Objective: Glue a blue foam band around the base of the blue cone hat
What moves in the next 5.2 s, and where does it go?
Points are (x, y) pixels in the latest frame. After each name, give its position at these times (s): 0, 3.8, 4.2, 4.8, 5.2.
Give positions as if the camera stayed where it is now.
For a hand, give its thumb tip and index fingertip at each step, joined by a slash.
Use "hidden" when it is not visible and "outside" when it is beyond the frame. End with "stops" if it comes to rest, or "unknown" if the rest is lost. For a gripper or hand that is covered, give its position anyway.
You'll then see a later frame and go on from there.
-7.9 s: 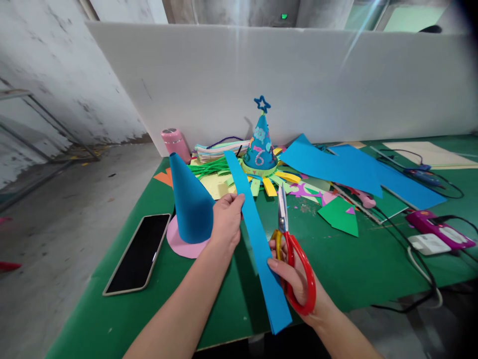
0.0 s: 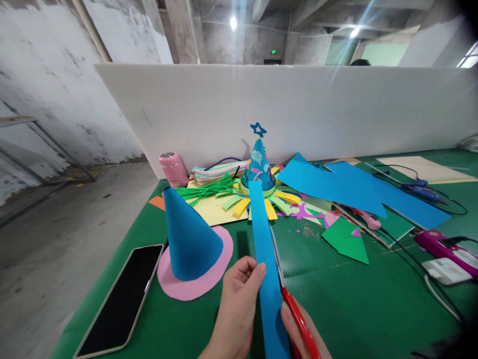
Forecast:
red and yellow scissors: hidden (299, 279) (328, 257) (337, 267) (337, 267)
blue foam strip: (267, 269) (269, 269) (263, 273) (273, 351) (254, 342)
blue foam strip: (267, 265) (269, 265) (263, 269) (279, 285) (268, 271)
left hand: (266, 263)/(260, 275) (268, 265)/(262, 279) (261, 271)/(256, 283) (282, 310)/(268, 330) (259, 296)/(250, 319)

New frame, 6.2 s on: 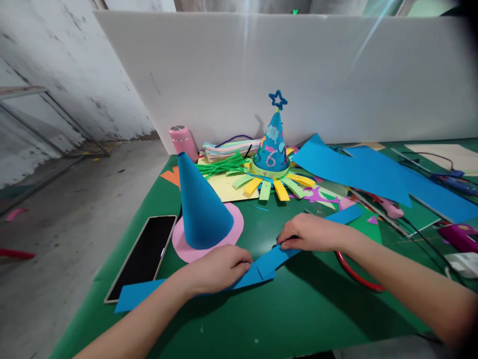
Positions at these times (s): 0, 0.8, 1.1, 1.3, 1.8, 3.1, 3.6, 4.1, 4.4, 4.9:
blue foam strip: (176, 289) (204, 279) (200, 282) (199, 282) (205, 278) (199, 284) stops
blue foam strip: (314, 231) (331, 247) (326, 249) (320, 244) (319, 233) stops
pink glue gun: (388, 206) (388, 206) (388, 206) (388, 206) (388, 206) (388, 206) (381, 191) (393, 201) (342, 218) (331, 226)
large blue foam sheet: (347, 170) (347, 170) (347, 170) (347, 170) (347, 170) (347, 170) (348, 165) (358, 174) stops
small yellow foam scrap: hidden hidden hidden hidden hidden hidden hidden (359, 184) (312, 190) (289, 202)
left hand: (252, 265)/(253, 281) (267, 320)/(272, 275) (273, 330)/(271, 277) (278, 324)/(272, 270) (263, 289)/(266, 258) (267, 289)/(273, 263) (266, 290)/(273, 263) (267, 290)/(273, 260) (292, 228)/(287, 217) (291, 210)/(292, 212)
right hand: (285, 246)/(280, 250) (290, 261)/(291, 258) (299, 255)/(300, 254) (315, 235)/(313, 230) (305, 269)/(295, 254) (398, 211)/(398, 209) (382, 193)/(389, 195) (404, 206)/(398, 201) (352, 223)/(340, 220) (338, 236)/(330, 232)

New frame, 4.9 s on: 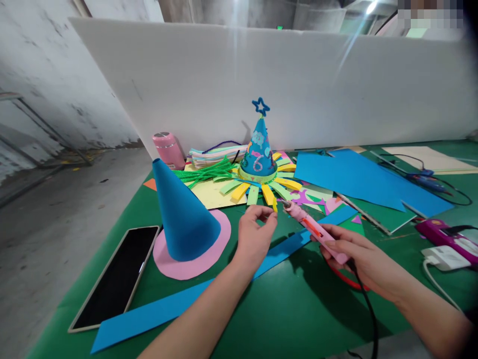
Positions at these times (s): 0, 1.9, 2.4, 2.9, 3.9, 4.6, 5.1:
blue foam strip: (175, 305) (175, 305) (175, 305) (175, 305) (182, 286) (174, 301) (172, 310)
pink glue gun: (315, 229) (419, 186) (360, 208) (313, 226) (295, 252) (287, 281) (286, 280)
small yellow foam scrap: (275, 206) hidden (239, 214) stops
left hand: (275, 215)/(277, 217) (260, 191)/(259, 198) unknown
right hand: (322, 239)/(314, 236) (397, 210)/(405, 209) unknown

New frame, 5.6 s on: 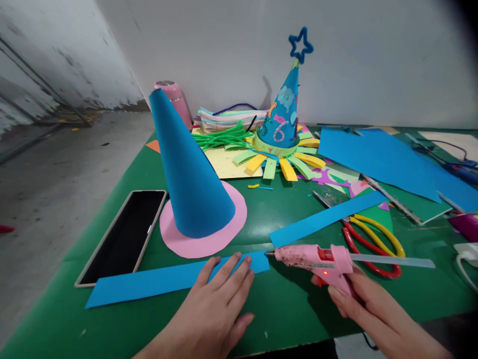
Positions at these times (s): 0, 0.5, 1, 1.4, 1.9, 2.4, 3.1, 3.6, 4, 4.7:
right hand: (332, 293)/(316, 276) (331, 292)/(314, 270) (332, 287)/(313, 266) (336, 296)/(316, 267) (335, 292)/(315, 264) (338, 297)/(317, 263) (333, 287)/(315, 262) (328, 277)/(315, 270) (330, 276)/(316, 270) (337, 294)/(318, 266)

